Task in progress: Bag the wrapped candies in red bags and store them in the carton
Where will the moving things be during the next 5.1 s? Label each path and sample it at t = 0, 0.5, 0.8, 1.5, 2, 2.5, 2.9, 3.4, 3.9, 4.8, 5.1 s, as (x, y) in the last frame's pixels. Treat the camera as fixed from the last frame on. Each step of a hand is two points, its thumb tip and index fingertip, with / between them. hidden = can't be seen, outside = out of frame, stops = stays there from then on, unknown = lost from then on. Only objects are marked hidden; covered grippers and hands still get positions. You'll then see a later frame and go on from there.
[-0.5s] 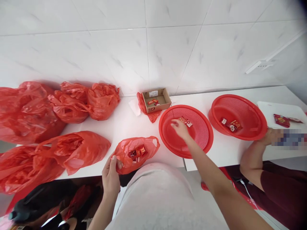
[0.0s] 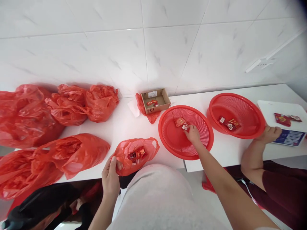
small red plastic bag: (134, 155) (135, 155) (134, 155) (131, 158) (133, 156) (134, 155) (135, 155) (133, 157) (133, 159) (135, 158) (128, 160)
red and white wrapped candy: (186, 127) (179, 129) (168, 131) hidden hidden hidden hidden hidden hidden hidden hidden
flat red candy packet: (180, 121) (180, 121) (180, 121) (180, 121) (180, 121) (177, 122) (173, 122) (155, 136) (130, 158) (138, 152) hidden
left hand: (115, 158)/(119, 168) (114, 157)/(119, 167) (113, 156)/(118, 166) (108, 162)/(112, 173) (113, 159)/(116, 169) (113, 159)/(117, 169) (115, 156)/(118, 166) (114, 159)/(118, 170) (126, 158)/(127, 155) (119, 157)/(120, 151) (112, 161)/(111, 151)
right hand: (184, 131)/(187, 126) (178, 129)/(176, 130) (174, 126)/(167, 129) (166, 126)/(164, 124) (181, 130)/(183, 125) unknown

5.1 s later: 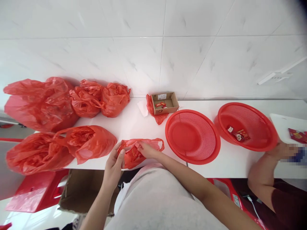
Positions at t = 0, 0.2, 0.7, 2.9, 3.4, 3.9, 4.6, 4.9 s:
small red plastic bag: (137, 153) (135, 154) (130, 157) hidden (146, 141) (142, 150) (141, 150) (144, 148)
left hand: (123, 150)/(122, 142) (119, 155)/(115, 146) (108, 155)/(106, 159) unknown

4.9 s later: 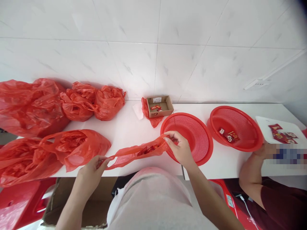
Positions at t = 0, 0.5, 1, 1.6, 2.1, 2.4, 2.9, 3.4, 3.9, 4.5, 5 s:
small red plastic bag: (139, 153) (130, 159) (131, 163) (139, 159) (140, 159) (140, 160) (140, 157) (144, 153) (139, 159) (138, 160) (138, 164)
left hand: (111, 159)/(108, 162) (110, 158)/(107, 164) (115, 169)/(112, 175) (115, 172)/(114, 176) (146, 156)/(150, 158) (140, 147)/(145, 156) (136, 158)/(141, 158) (135, 154)/(140, 148) (128, 153)/(137, 150) (138, 153)/(141, 150) (137, 159)/(137, 159)
right hand: (167, 138)/(165, 135) (147, 150)/(144, 146) (135, 163)/(128, 155) (163, 145)/(160, 141) (137, 160)/(131, 154) (150, 151)/(145, 148) (144, 147)/(137, 143) (154, 138)/(153, 145) (148, 138)/(150, 144) (147, 145)/(147, 145) (142, 156)/(136, 152)

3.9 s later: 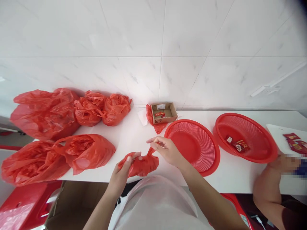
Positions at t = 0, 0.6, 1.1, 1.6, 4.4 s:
small red plastic bag: (141, 164) (141, 166) (140, 170) (142, 170) (102, 191)
left hand: (131, 158)/(140, 156) (140, 158)/(144, 155) (140, 165)/(140, 165) (137, 161)/(138, 161) (95, 188)/(97, 189)
right hand: (151, 143)/(153, 150) (150, 150)/(149, 151) (145, 161)/(139, 157) (141, 161)/(139, 163) (154, 172)/(156, 176)

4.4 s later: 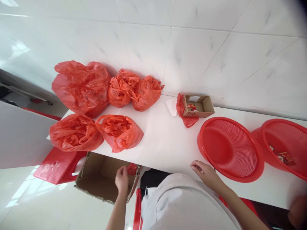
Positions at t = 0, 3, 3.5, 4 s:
red bag stuffed with bags: (120, 132) hidden hidden (155, 123)
red plastic basket: (285, 147) (220, 142) (228, 143) (228, 143)
right hand: (193, 165)/(193, 170) (218, 170)/(213, 158) (204, 148)/(196, 137) (219, 136)/(219, 130)

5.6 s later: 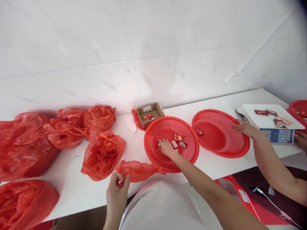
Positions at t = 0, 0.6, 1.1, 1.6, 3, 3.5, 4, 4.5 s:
small red plastic bag: (138, 171) (136, 174) (143, 175) (145, 174) (142, 173) (142, 174) stops
red candy with white emblem: (160, 145) (139, 170) (142, 170) (143, 170) (145, 167) stops
dark wrapped candy: (168, 156) (168, 156) (164, 152) (160, 149) (134, 175) (132, 177) hidden hidden
red and white wrapped candy: (176, 154) (176, 154) (176, 154) (176, 154) (138, 172) stops
small white wrapped candy: (174, 144) (174, 144) (174, 144) (174, 144) (174, 144) (160, 149) (149, 160) (134, 177)
dark red and white candy: (183, 145) (183, 145) (183, 145) (183, 145) (183, 145) (183, 145) (177, 147) (171, 150)
left hand: (129, 175)/(121, 184) (128, 170)/(127, 168) (129, 170)/(127, 164) (125, 171)/(128, 163) (124, 170)/(126, 162) (122, 174)/(125, 166) unknown
right hand: (160, 146)/(158, 141) (139, 168)/(137, 172) (157, 156)/(154, 151) (152, 155)/(155, 152) (158, 147)/(157, 143) (159, 147)/(156, 148) (174, 146)/(175, 138) (170, 149)/(168, 149)

